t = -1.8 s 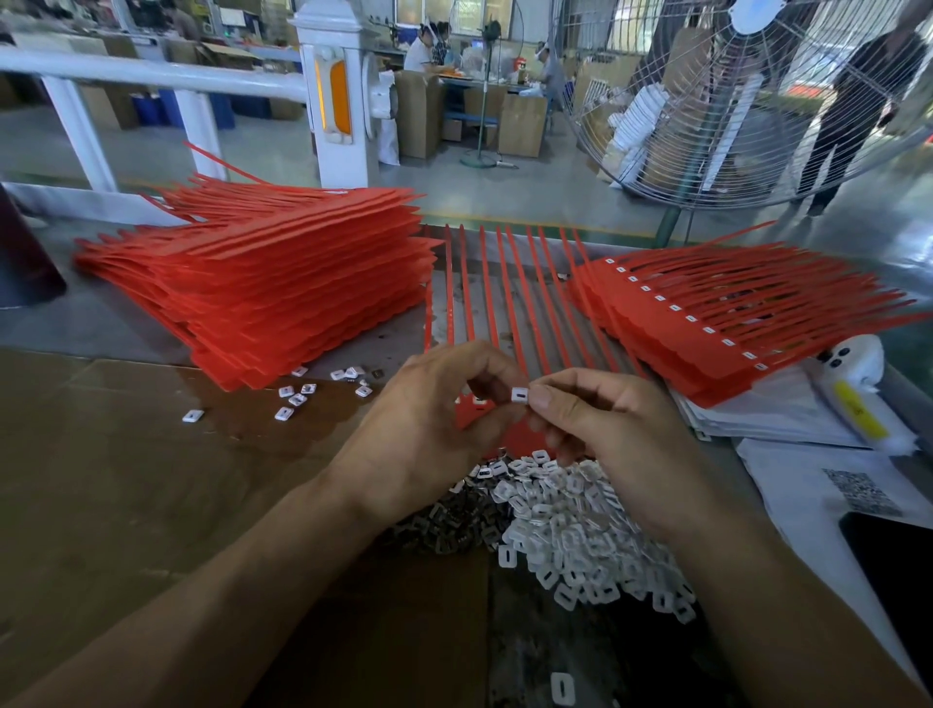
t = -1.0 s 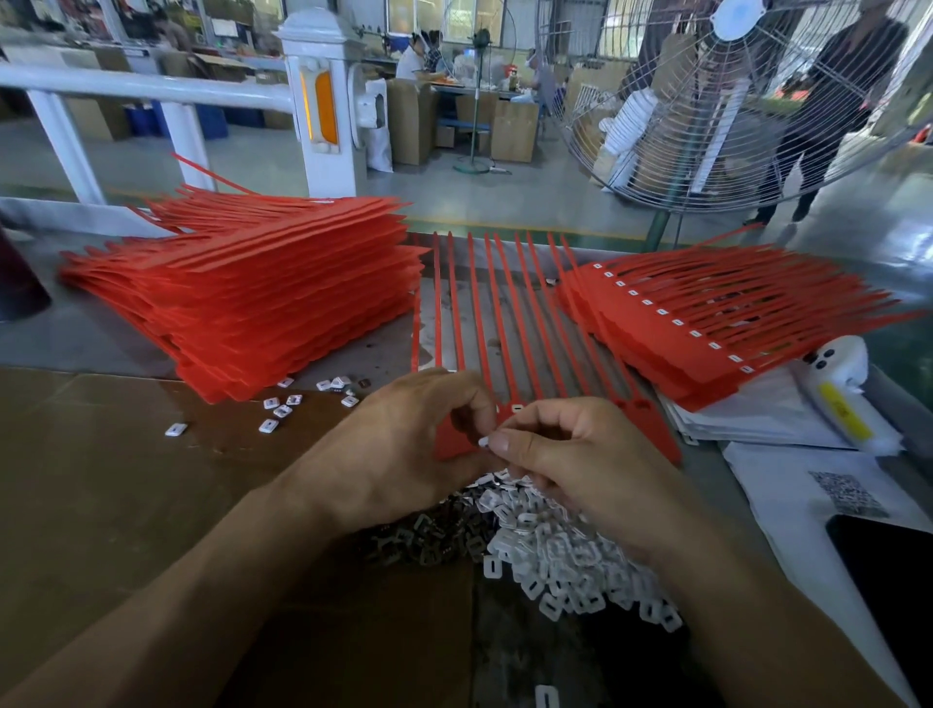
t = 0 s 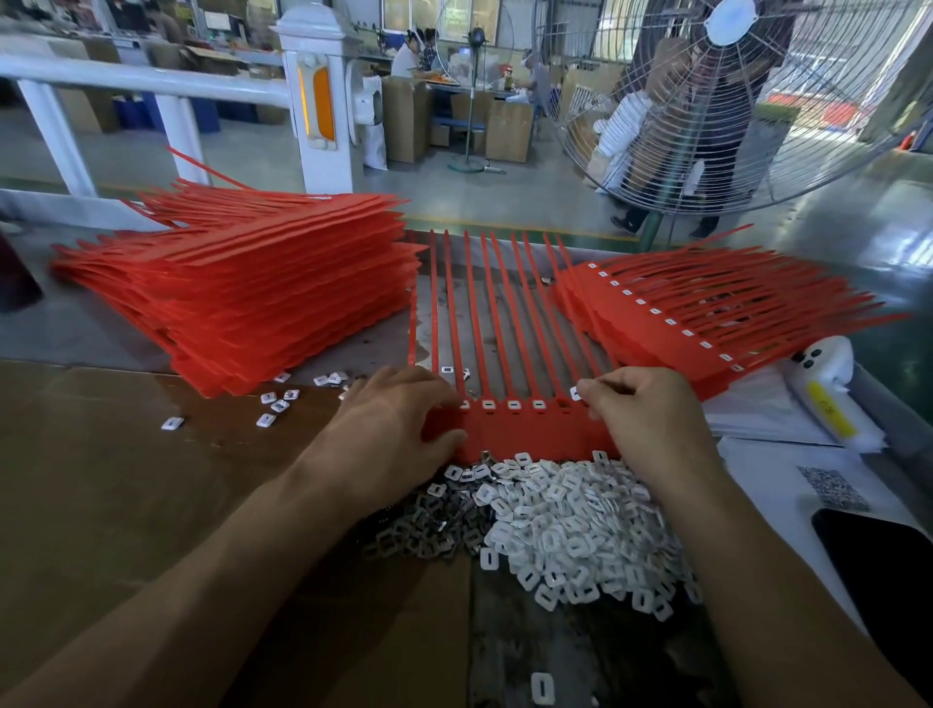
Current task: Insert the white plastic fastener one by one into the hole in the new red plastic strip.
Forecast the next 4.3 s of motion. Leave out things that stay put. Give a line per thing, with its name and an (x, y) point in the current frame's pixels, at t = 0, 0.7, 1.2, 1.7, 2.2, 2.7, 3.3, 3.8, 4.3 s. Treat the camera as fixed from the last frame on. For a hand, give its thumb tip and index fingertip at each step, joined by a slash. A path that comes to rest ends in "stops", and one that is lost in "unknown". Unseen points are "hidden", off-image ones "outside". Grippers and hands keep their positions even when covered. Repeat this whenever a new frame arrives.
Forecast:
white plastic fastener: (576, 393) (560, 404) stops
right hand: (582, 377)/(580, 398) (564, 387)/(571, 414) (561, 389)/(572, 408) (582, 394)/(559, 393) (572, 410)/(556, 408) (572, 413)/(554, 399) (537, 471)/(544, 464) (541, 452)/(553, 458) (525, 417)/(520, 408)

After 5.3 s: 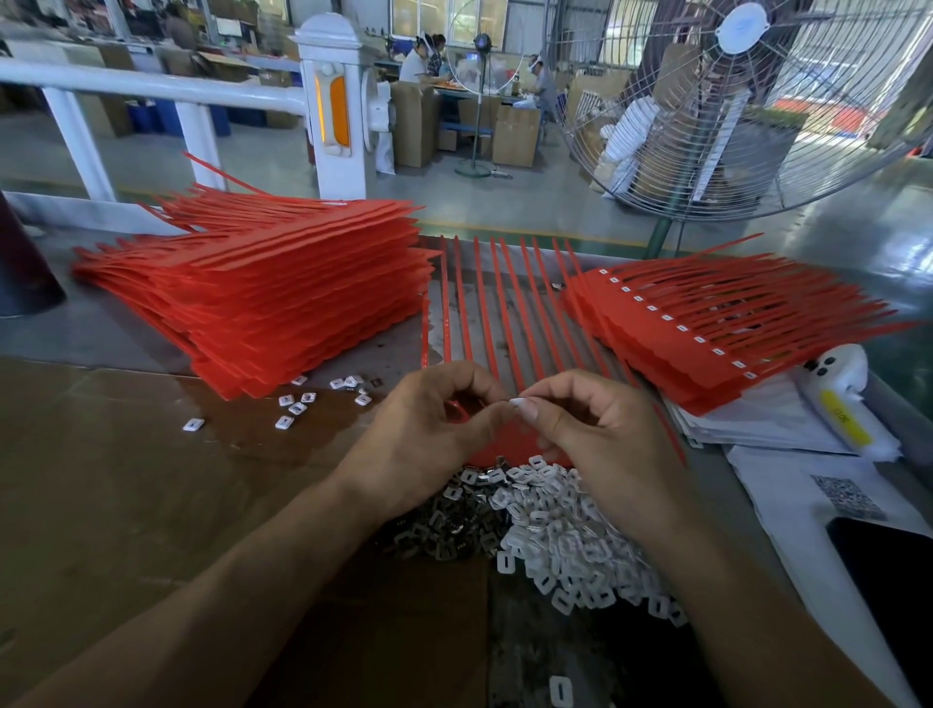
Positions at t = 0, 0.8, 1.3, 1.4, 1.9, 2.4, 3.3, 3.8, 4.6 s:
white plastic fastener: (518, 403) (518, 394) (588, 372) (608, 377) (645, 370) (601, 405) stops
left hand: (520, 405)/(512, 414) (519, 408)/(516, 395) (500, 406)/(505, 401) (498, 402)/(498, 399) (484, 402)/(483, 401) (486, 420)/(480, 410) (488, 426)/(481, 413) (490, 432)/(483, 414) (488, 434)/(482, 414)
right hand: (519, 401)/(515, 400) (532, 390)/(516, 405) (602, 360)/(589, 374) (618, 362)/(610, 377) (653, 362)/(644, 377) (605, 388)/(604, 406) (597, 396)/(598, 407) (609, 411)/(594, 411) (626, 414)/(604, 392)

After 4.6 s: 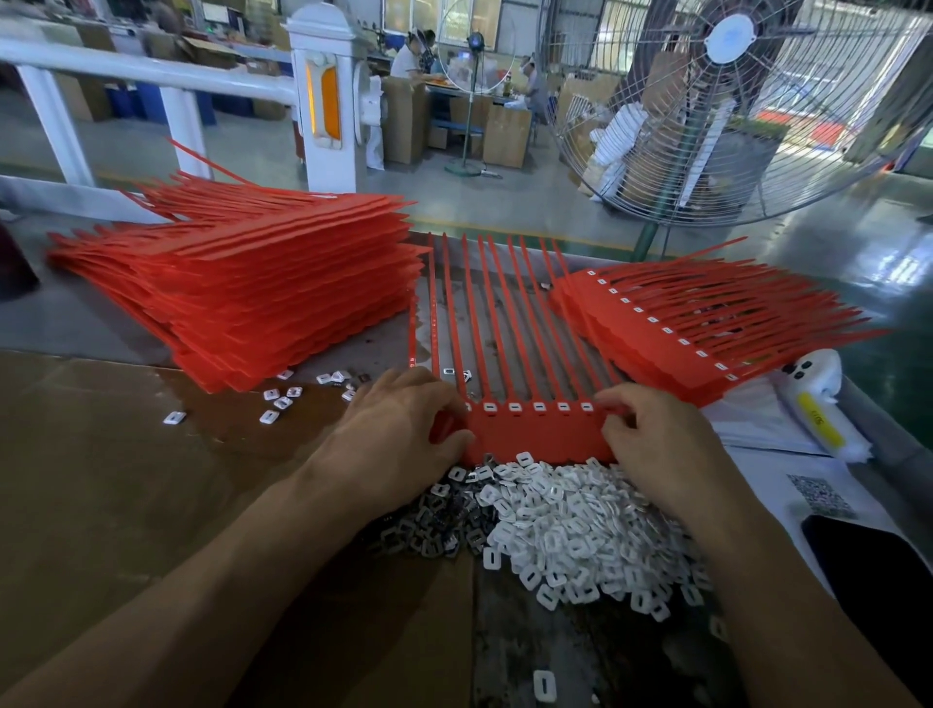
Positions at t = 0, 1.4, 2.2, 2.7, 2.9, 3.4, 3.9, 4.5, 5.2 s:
white plastic fastener: hidden hidden (503, 412) (503, 397) (500, 401) (579, 379) (612, 405) stops
left hand: (477, 431)/(472, 411) (477, 428)/(471, 411) (507, 422)/(511, 408) (501, 399)/(498, 414) (498, 399)/(494, 412) (482, 402)/(484, 408) (475, 417)/(479, 405) (477, 422)/(478, 414) (480, 426)/(482, 417)
right hand: (612, 413)/(592, 392) (513, 450)/(527, 454) (507, 407)/(512, 399) (516, 392)/(500, 397) (513, 395)/(500, 398) (589, 368)/(581, 370) (618, 391)/(612, 404) stops

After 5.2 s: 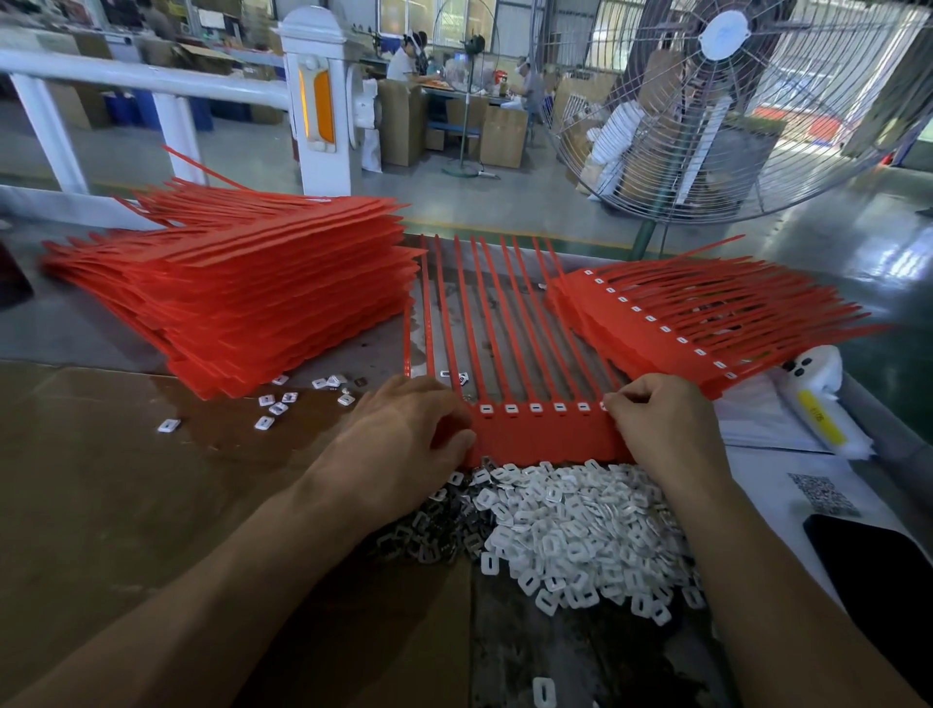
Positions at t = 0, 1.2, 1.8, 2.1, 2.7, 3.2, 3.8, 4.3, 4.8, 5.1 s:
left hand: (477, 430)/(479, 421) (479, 436)/(481, 419) (481, 439)/(481, 422) (479, 439)/(479, 420) (478, 441)/(481, 419) (476, 439)/(476, 419) (476, 436)/(478, 422) (513, 442)/(504, 418) (495, 417)/(493, 417) (497, 408)/(493, 419)
right hand: (610, 392)/(607, 404) (618, 411)/(603, 408) (625, 417)/(604, 410) (632, 411)/(613, 393) (621, 414)/(597, 411) (565, 415)/(556, 424) (526, 495)/(526, 480) (506, 412)/(509, 408) (504, 412)/(494, 397) (508, 400)/(500, 399)

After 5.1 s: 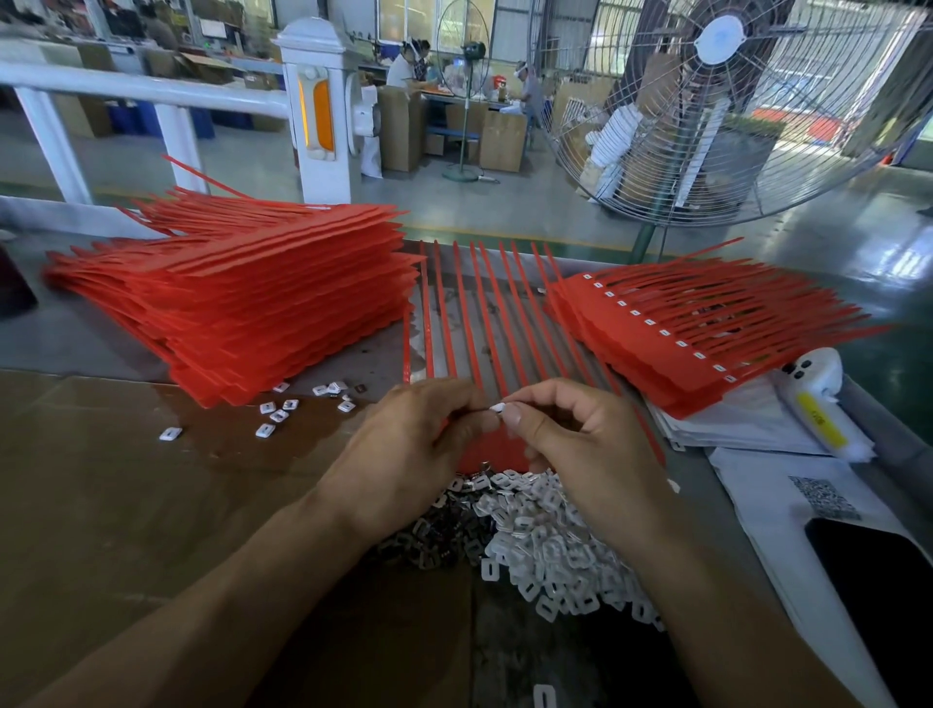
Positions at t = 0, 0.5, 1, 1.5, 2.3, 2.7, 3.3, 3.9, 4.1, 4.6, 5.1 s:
white plastic fastener: (499, 407) (621, 392) (631, 406) (624, 409) (624, 412) (624, 412) (625, 413) (628, 412) (628, 411) (626, 410) hidden
left hand: (497, 413)/(492, 424) (466, 419)/(481, 405) (466, 436)/(479, 415) (473, 437)/(478, 414) (478, 443)/(481, 412) (479, 445)/(482, 412) (478, 446)/(480, 413) (478, 443)/(481, 410) (476, 443)/(479, 410) (449, 424)/(425, 385) (454, 410)/(436, 387)
right hand: (508, 405)/(499, 405) (629, 380)/(623, 391) (638, 397)/(632, 417) (628, 400)/(634, 419) (631, 418)/(633, 438) (630, 415)/(635, 430) (637, 417)/(628, 425) (648, 414)/(624, 404) (657, 402)/(630, 386) (640, 413)/(626, 399) (633, 395)/(634, 423)

